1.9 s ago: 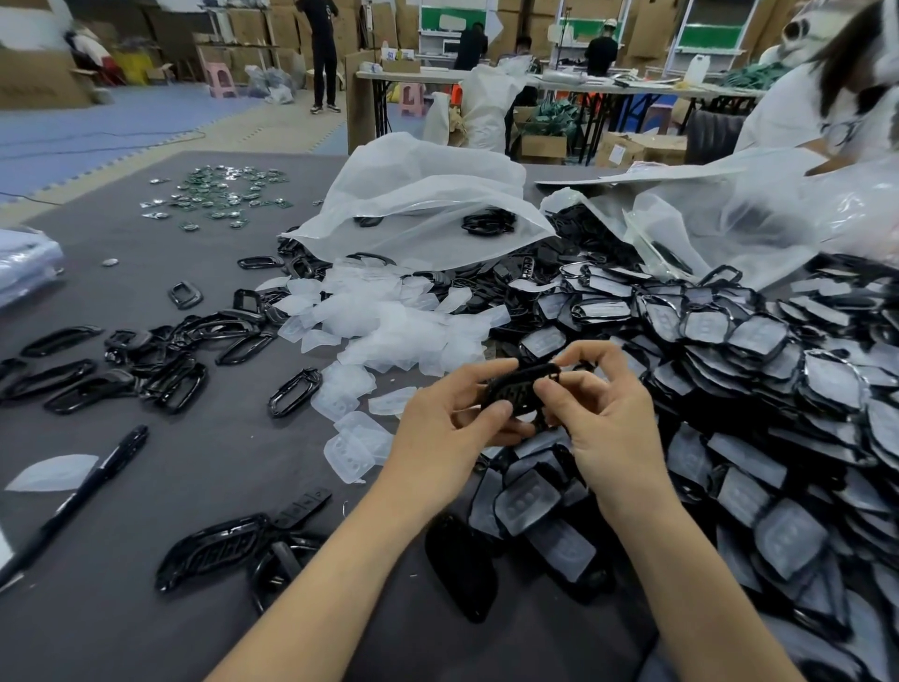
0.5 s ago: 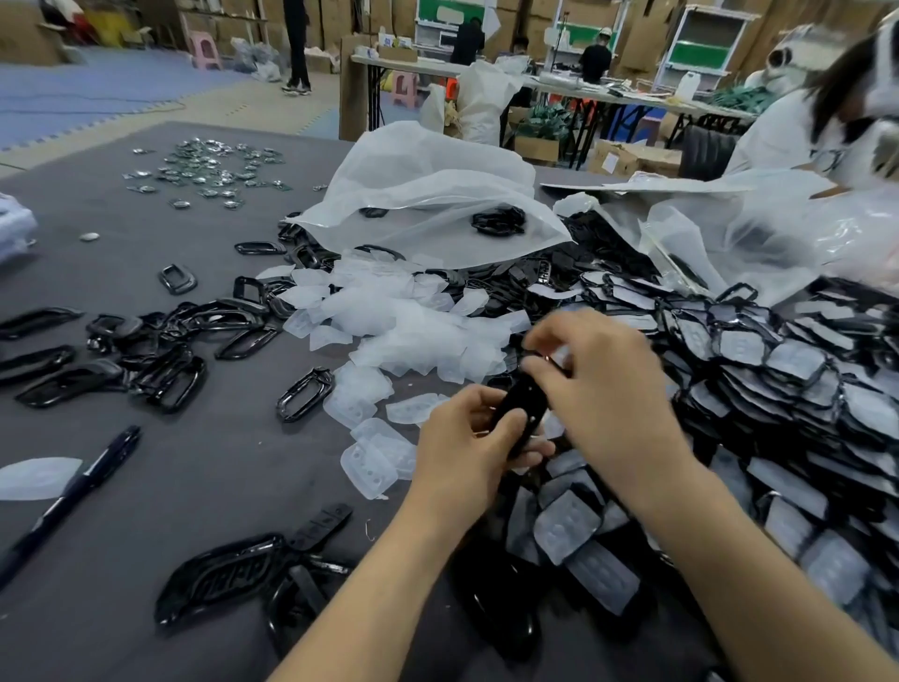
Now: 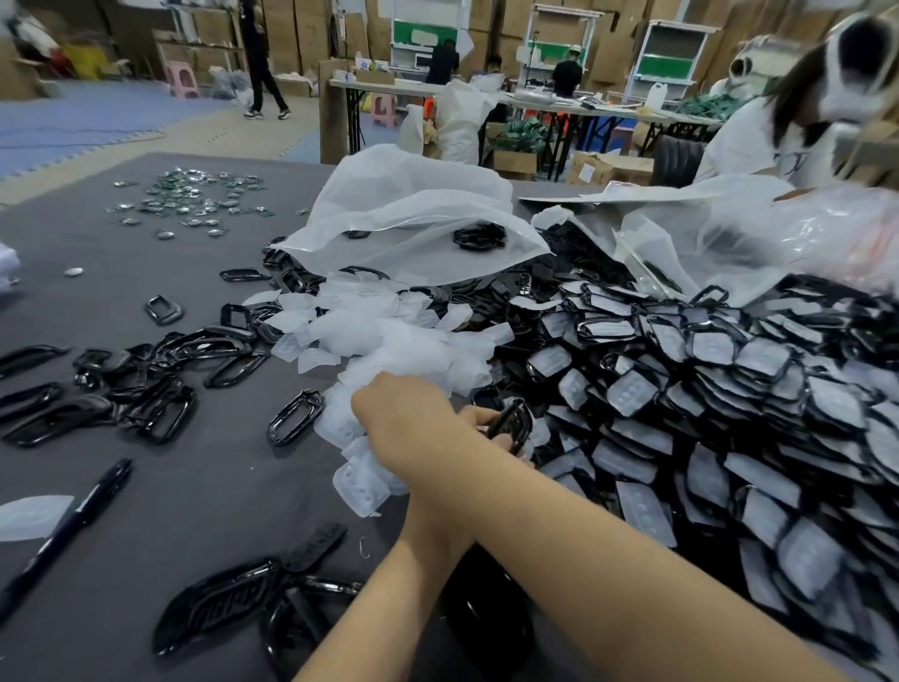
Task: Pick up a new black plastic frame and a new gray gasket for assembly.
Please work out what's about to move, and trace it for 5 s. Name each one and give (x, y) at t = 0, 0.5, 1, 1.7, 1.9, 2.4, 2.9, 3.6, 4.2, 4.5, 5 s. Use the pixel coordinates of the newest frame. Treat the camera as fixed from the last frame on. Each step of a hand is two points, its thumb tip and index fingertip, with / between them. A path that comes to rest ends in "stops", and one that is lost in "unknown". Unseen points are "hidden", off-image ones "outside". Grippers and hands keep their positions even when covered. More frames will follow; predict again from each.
black plastic key fob frame: (492, 425) (480, 431) (491, 419) (525, 418) (527, 421) (549, 427) (557, 431) (553, 445) (567, 429) (566, 425) (563, 417)
translucent gray gasket: (458, 417) (520, 406) (595, 393) (545, 429) (550, 430) (553, 435) (561, 432) (557, 454) (570, 437) hidden hidden
right hand: (395, 421)/(394, 422) (483, 351)/(476, 333) (591, 376)/(590, 380) (545, 410)/(552, 410) (546, 409)/(557, 414) (551, 413)/(573, 415) (561, 412)/(575, 410) (548, 415)/(555, 414) (567, 407)/(577, 400) (579, 400)/(583, 421) (598, 408)/(578, 407)

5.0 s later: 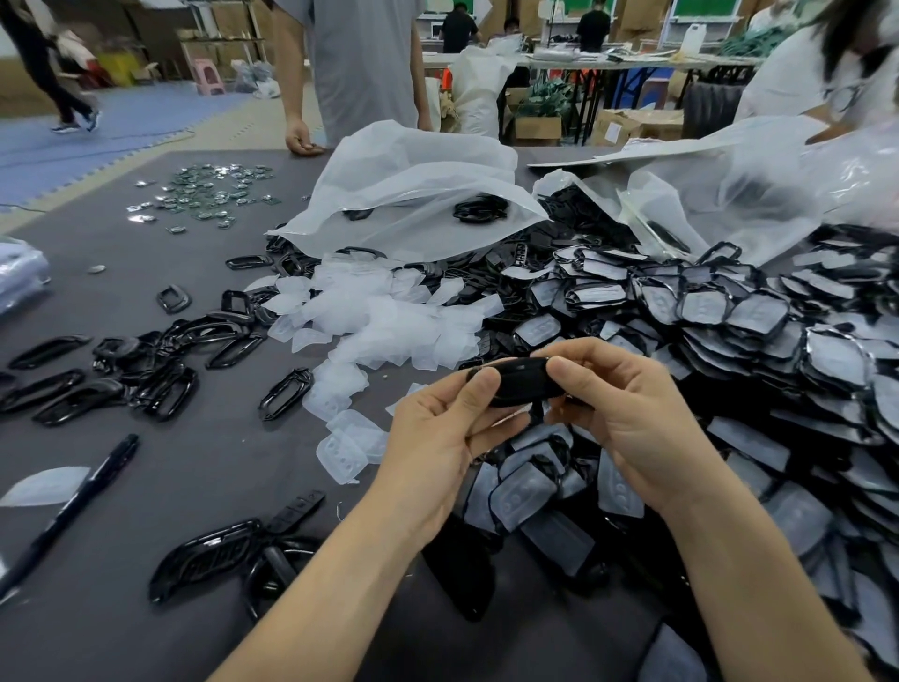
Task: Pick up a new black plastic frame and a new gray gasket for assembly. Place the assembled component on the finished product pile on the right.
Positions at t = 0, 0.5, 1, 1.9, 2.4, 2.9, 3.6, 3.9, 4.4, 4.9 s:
black plastic key fob frame: (517, 381) (515, 387) (512, 385) (513, 416) (513, 407) (506, 402) (516, 415) (517, 415) (522, 406) (867, 324)
translucent gray gasket: hidden hidden hidden (511, 416) (513, 408) (508, 402) (516, 416) (517, 417) (521, 406) (867, 322)
left hand: (498, 372)/(527, 365) (504, 384)/(507, 357) (493, 380)/(498, 352) (495, 401)/(515, 388) (507, 391)/(521, 370) (503, 395)/(516, 378) (511, 395)/(524, 396) (507, 397)/(524, 395) (513, 412)/(525, 376) (419, 408)/(419, 366)
right hand: (552, 370)/(534, 370) (540, 369)/(532, 380) (543, 375)/(532, 391) (539, 401)/(522, 397) (526, 392)/(519, 386) (531, 393)/(517, 380) (525, 391)/(513, 391) (524, 392)/(514, 391) (535, 380)/(536, 374) (875, 288)/(868, 279)

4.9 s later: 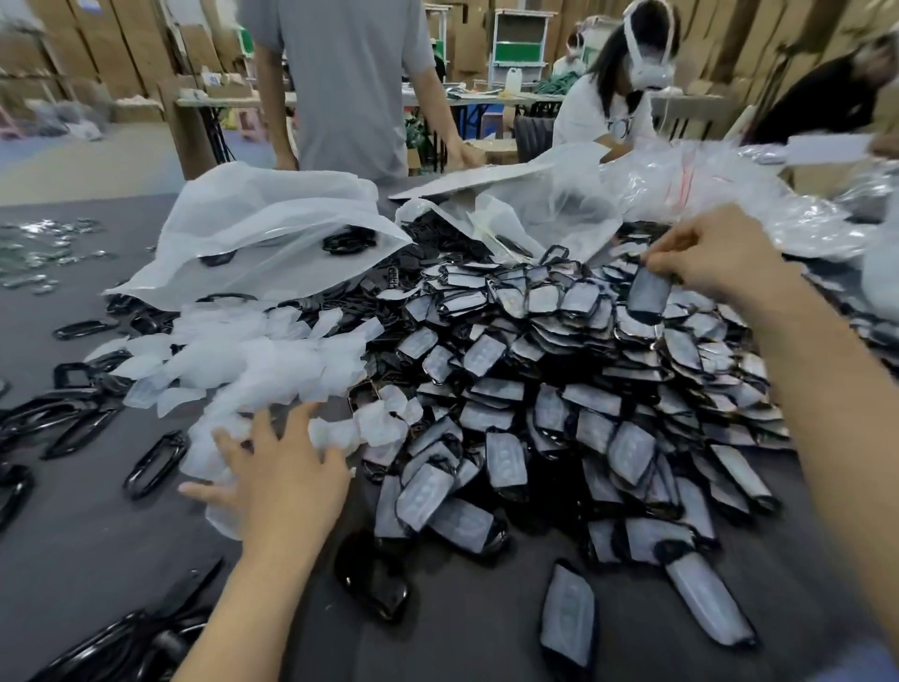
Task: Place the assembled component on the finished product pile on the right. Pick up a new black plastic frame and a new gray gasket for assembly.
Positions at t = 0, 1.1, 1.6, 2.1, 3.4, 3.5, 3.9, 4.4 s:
black plastic key fob frame: (649, 293) (630, 314) stops
translucent gray gasket: (649, 291) (630, 313) stops
translucent gray gasket: hidden (340, 418) (352, 406) (408, 345) hidden hidden hidden hidden
black plastic key fob frame: (156, 464) (156, 464) (156, 464) hidden (150, 429) (169, 429) (298, 408) (378, 425)
black button strip: (190, 588) (190, 588) (190, 588) (190, 588) (178, 590) (184, 583) (410, 350) (421, 385)
left hand: (320, 442)/(312, 400) (324, 397)/(330, 396) (339, 382)/(338, 400) (167, 440)/(153, 401) (142, 419)/(165, 419) (165, 419)/(193, 416) (283, 403)/(273, 346) (402, 392)/(414, 375)
right hand: (652, 266)/(647, 260) (338, 438)/(335, 395) (360, 415)/(369, 397) (421, 339)/(418, 344) (199, 569)/(174, 559) (204, 569)/(196, 555) (413, 350)/(416, 353) (423, 393)/(430, 396)

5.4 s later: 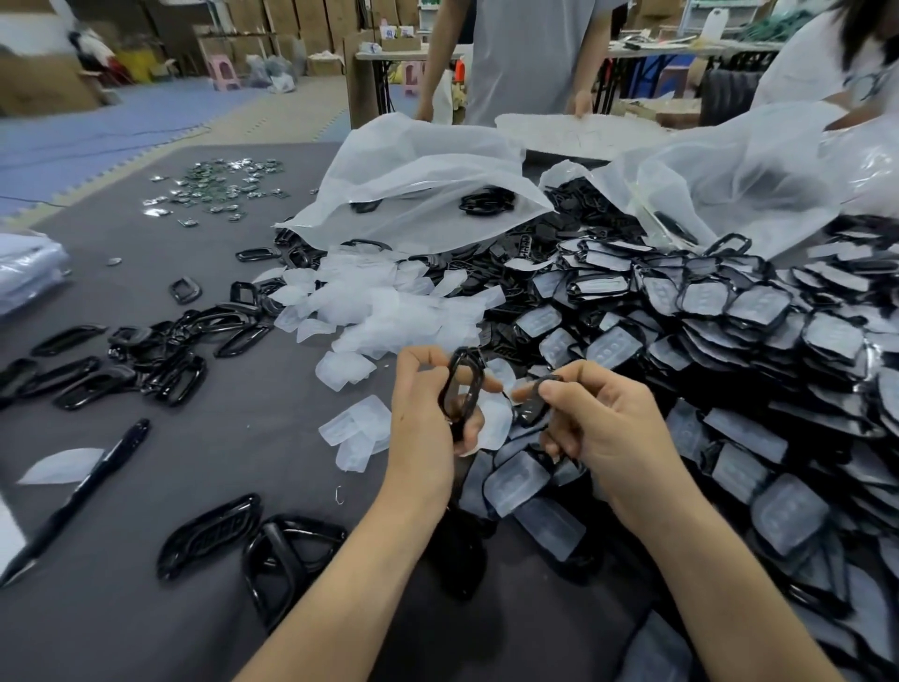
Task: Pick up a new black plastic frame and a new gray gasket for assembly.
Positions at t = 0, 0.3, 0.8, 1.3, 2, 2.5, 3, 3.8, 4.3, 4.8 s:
black plastic key fob frame: (461, 389) (475, 384) (493, 398) (499, 387) (484, 391) (489, 390) (494, 394) (495, 365) (489, 358) (519, 367)
black button strip: (532, 405) (547, 399) (536, 380) (531, 389) (519, 385) (527, 380) (532, 379) (531, 368) (519, 371) (532, 370)
left hand: (441, 380)/(446, 374) (462, 363)/(466, 369) (482, 363)/(486, 376) (495, 375)/(516, 353) (498, 374)/(510, 371) (505, 377)/(502, 382) (510, 394)/(510, 397) (489, 363)/(495, 319) (463, 370)/(494, 354) (481, 384)/(525, 357)
right hand: (534, 385)/(536, 400) (551, 376)/(560, 389) (551, 375)/(545, 367) (540, 384)/(544, 369) (525, 390)/(540, 387) (539, 379)/(551, 371) (543, 382)/(555, 374) (566, 365)/(559, 371) (551, 372)/(545, 382) (549, 370)/(564, 372)

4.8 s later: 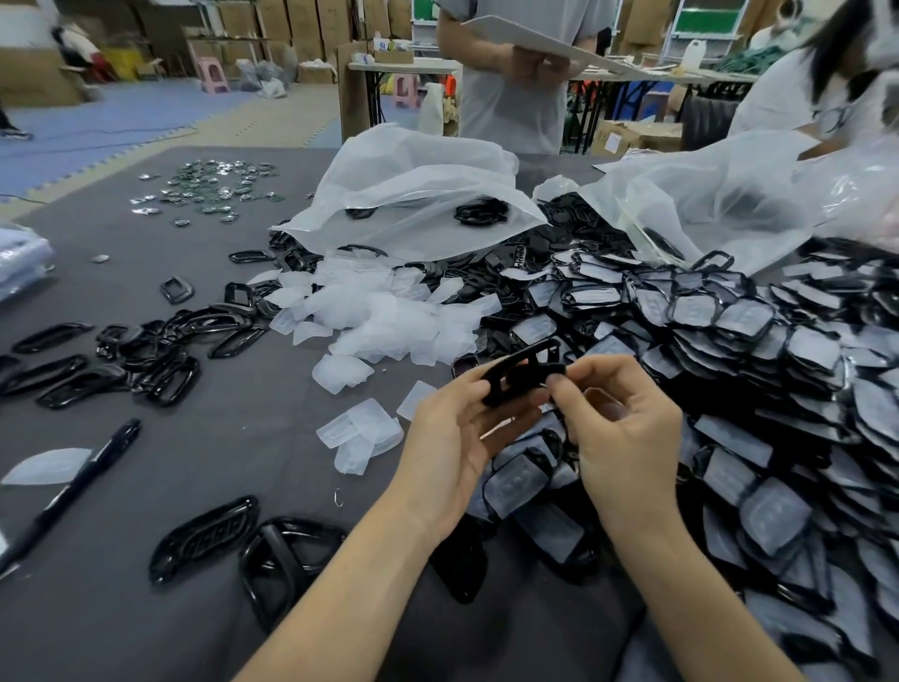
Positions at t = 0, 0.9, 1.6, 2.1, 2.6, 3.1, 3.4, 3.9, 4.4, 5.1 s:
black plastic key fob frame: (521, 371) (507, 360) (502, 356) (516, 363) (531, 379) (533, 382) (538, 383) (536, 390) (532, 401) (519, 400)
black button strip: (534, 374) (535, 368) (547, 358) (528, 373) (536, 382) (538, 388) (539, 386) (538, 392) (533, 401) (522, 400)
left hand: (483, 388)/(526, 362) (488, 379)/(487, 362) (487, 378)/(491, 347) (499, 387)/(506, 355) (521, 397)/(528, 361) (526, 398)/(534, 367) (523, 401)/(531, 368) (521, 401)/(529, 378) (530, 405)/(544, 388) (511, 393)/(519, 394)
right hand: (550, 374)/(565, 376) (560, 372)/(555, 367) (580, 362)/(575, 361) (553, 373)/(548, 375) (557, 375)/(559, 385) (561, 380)/(559, 388) (556, 376)/(559, 386) (555, 380)/(564, 392) (549, 381)/(551, 394) (577, 408)/(567, 356)

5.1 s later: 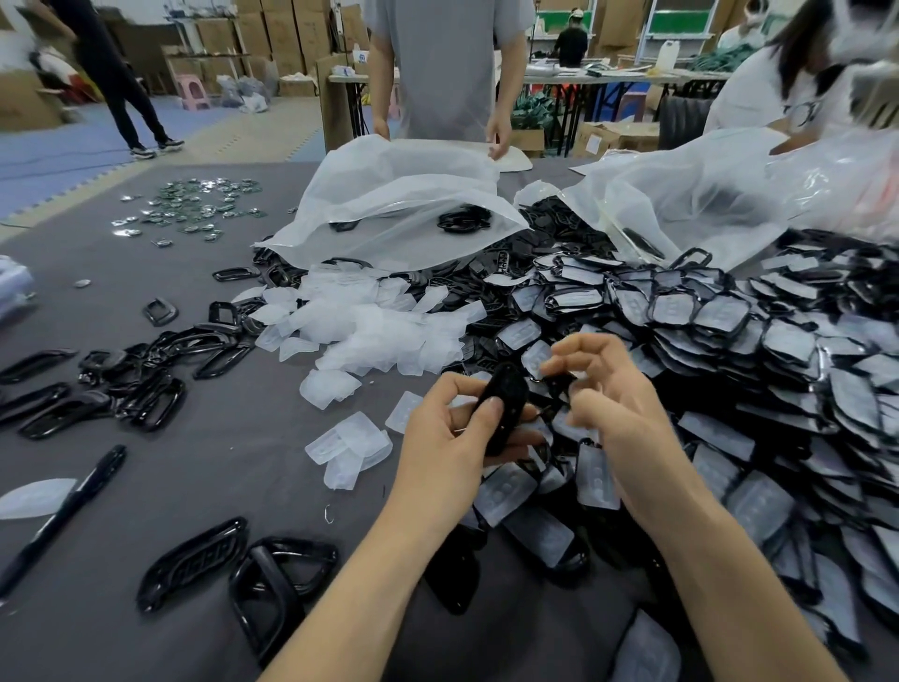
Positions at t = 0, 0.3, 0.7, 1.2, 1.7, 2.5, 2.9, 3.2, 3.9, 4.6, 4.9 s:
translucent gray gasket: hidden (557, 394) (556, 380) (545, 385) (500, 426) (527, 409) (530, 415) (531, 416) (530, 421) (538, 403) (533, 402)
black plastic key fob frame: (503, 406) (519, 422) (510, 416) (493, 405) (492, 391) (527, 405) (530, 412) (531, 413) (530, 423) (538, 401) (533, 401)
black button strip: (506, 406) (525, 421) (514, 414) (496, 404) hidden hidden hidden hidden hidden hidden hidden
left hand: (494, 400)/(503, 401) (518, 409)/(535, 410) (517, 405)/(527, 404) (491, 393)/(506, 390) (493, 389)/(494, 382) (535, 409)/(543, 386) (539, 415)/(548, 393) (535, 420)/(547, 396) (515, 414)/(540, 409) (527, 412)/(534, 398) (509, 396)/(527, 400)
right hand: (559, 412)/(546, 361) (555, 390)/(553, 366) (557, 368)/(561, 347) (552, 366)/(556, 364) (509, 402)/(512, 400) (534, 386)/(540, 378) (538, 390)/(535, 386) (537, 392)/(542, 394) (537, 396)/(534, 403) (550, 366)/(546, 383) (545, 367)/(538, 386)

